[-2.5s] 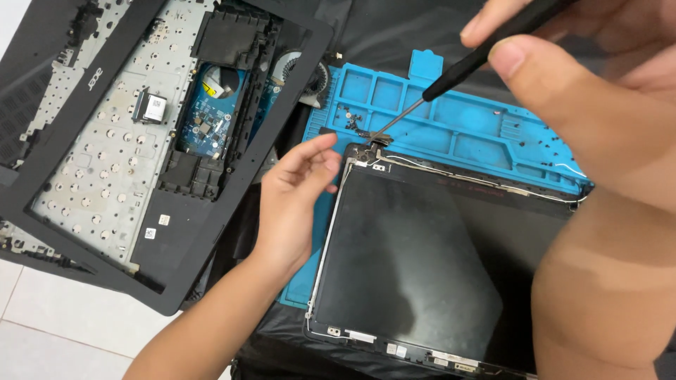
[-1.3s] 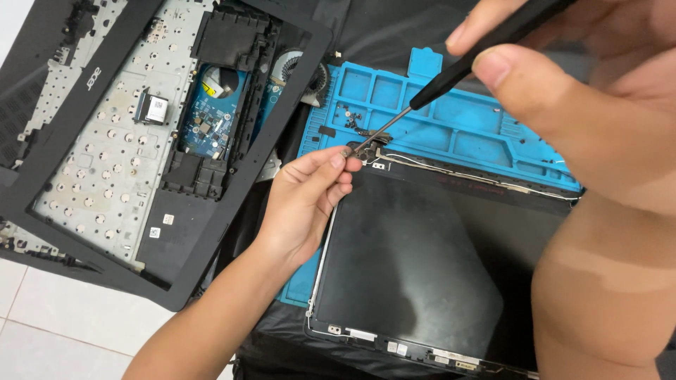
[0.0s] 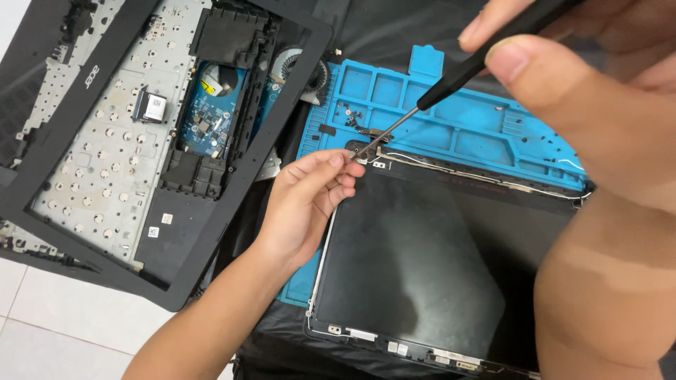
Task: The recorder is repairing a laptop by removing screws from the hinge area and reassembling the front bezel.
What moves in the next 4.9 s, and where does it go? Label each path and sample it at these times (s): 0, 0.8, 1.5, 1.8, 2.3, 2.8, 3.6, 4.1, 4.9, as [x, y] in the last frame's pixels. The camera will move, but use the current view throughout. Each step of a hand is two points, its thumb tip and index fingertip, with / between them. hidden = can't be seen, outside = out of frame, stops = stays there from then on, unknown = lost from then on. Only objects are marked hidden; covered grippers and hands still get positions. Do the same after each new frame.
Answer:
black precision screwdriver with blue cap: [452, 80] [446, 88] [453, 80] [453, 80] [447, 83] [445, 79] [441, 85] [460, 87] [391, 83]
left hand: [335, 160]/[350, 159] [336, 165]/[339, 166] [328, 165]/[329, 158] [341, 166]/[350, 150] [343, 169]/[356, 153] [336, 162]/[348, 151] [338, 163]/[350, 153] [343, 167]/[357, 154] [372, 201]/[351, 174]
right hand: [514, 61]/[506, 39] [500, 66]/[495, 55] [519, 54]/[505, 45] [522, 52]/[507, 47] [507, 48]/[497, 41] [513, 52]/[501, 41] [486, 68]/[497, 48] [512, 67]/[505, 45] [411, 85]/[407, 44]

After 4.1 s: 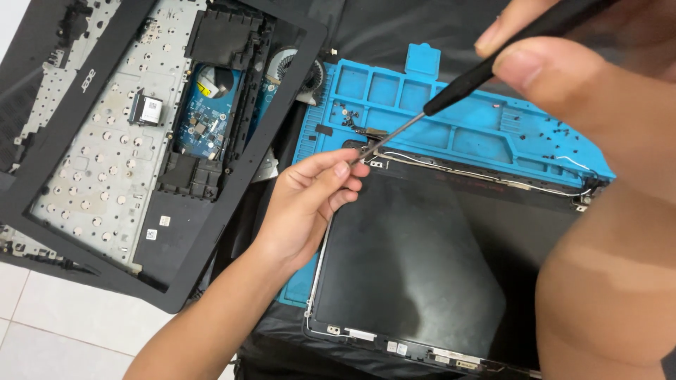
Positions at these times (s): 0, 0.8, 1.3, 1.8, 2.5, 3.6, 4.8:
black precision screwdriver with blue cap: [458, 89] [388, 84] [381, 77] [376, 95] [379, 108] [353, 93] [405, 54]
left hand: [341, 168]/[355, 155] [370, 202]/[349, 175] [373, 208]/[350, 169] [371, 212]/[349, 164] [371, 212]/[348, 159] [367, 213]/[349, 160] [373, 215]/[348, 155]
right hand: [511, 68]/[504, 45] [408, 86]/[403, 45] [381, 82]/[374, 27] [399, 78]/[383, 41] [395, 95]/[386, 75] [341, 110]/[356, 89] [530, 68]/[524, 53]

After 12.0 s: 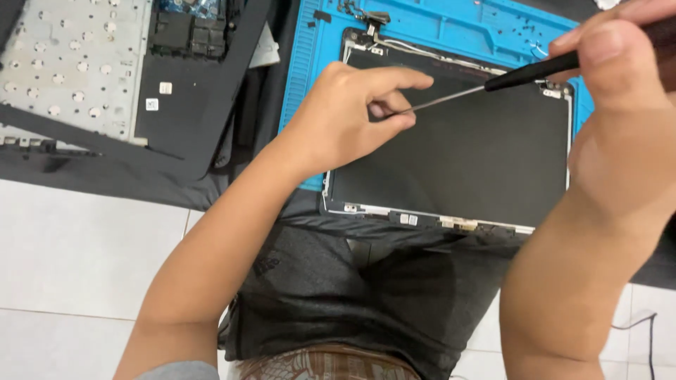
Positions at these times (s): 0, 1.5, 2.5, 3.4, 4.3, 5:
black precision screwdriver with blue cap: [523, 75] [443, 176] [383, 170] [388, 172] [392, 161] [373, 171]
left hand: [409, 120]/[427, 81] [334, 251]/[337, 206] [332, 252]/[336, 207] [327, 244]/[335, 206] [328, 233]/[332, 195] [328, 234]/[332, 196]
right hand: [665, 45]/[657, 49] [522, 158]/[551, 135] [407, 173]/[447, 115] [394, 186]/[426, 115] [403, 182]/[444, 120] [382, 157]/[386, 125]

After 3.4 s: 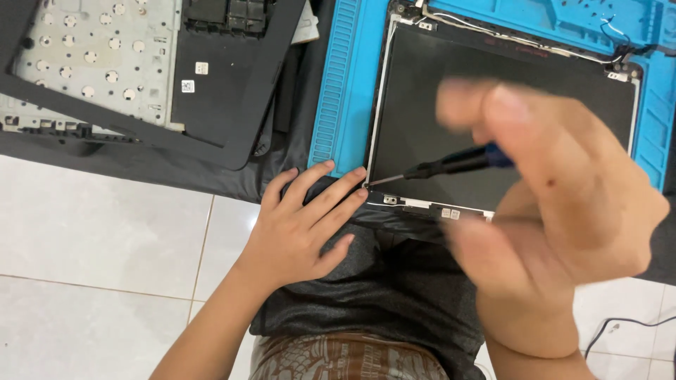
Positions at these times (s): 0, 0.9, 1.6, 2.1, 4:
black precision screwdriver with blue cap: [438, 167] [449, 157] [421, 165] [422, 177] hidden
left hand: [347, 233]/[358, 193] [349, 221]/[356, 181] [349, 222]/[356, 182] [340, 217]/[356, 179] [410, 200]/[411, 135]
right hand: [440, 182]/[499, 101] [459, 182]/[530, 110] [432, 149]/[443, 110] [409, 170]/[456, 129] unknown

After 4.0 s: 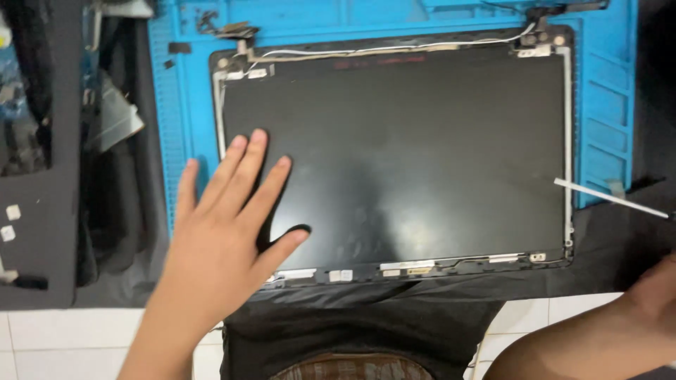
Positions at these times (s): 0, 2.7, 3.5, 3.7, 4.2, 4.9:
black Acer screen bezel: hidden [382, 82] [387, 108] [391, 105] [386, 113] [360, 118]
left hand: [303, 233]/[283, 161] [136, 326]/[88, 295] [296, 338]/[304, 307] [291, 330]/[304, 305] [290, 302]/[299, 305] [500, 171]/[522, 78]

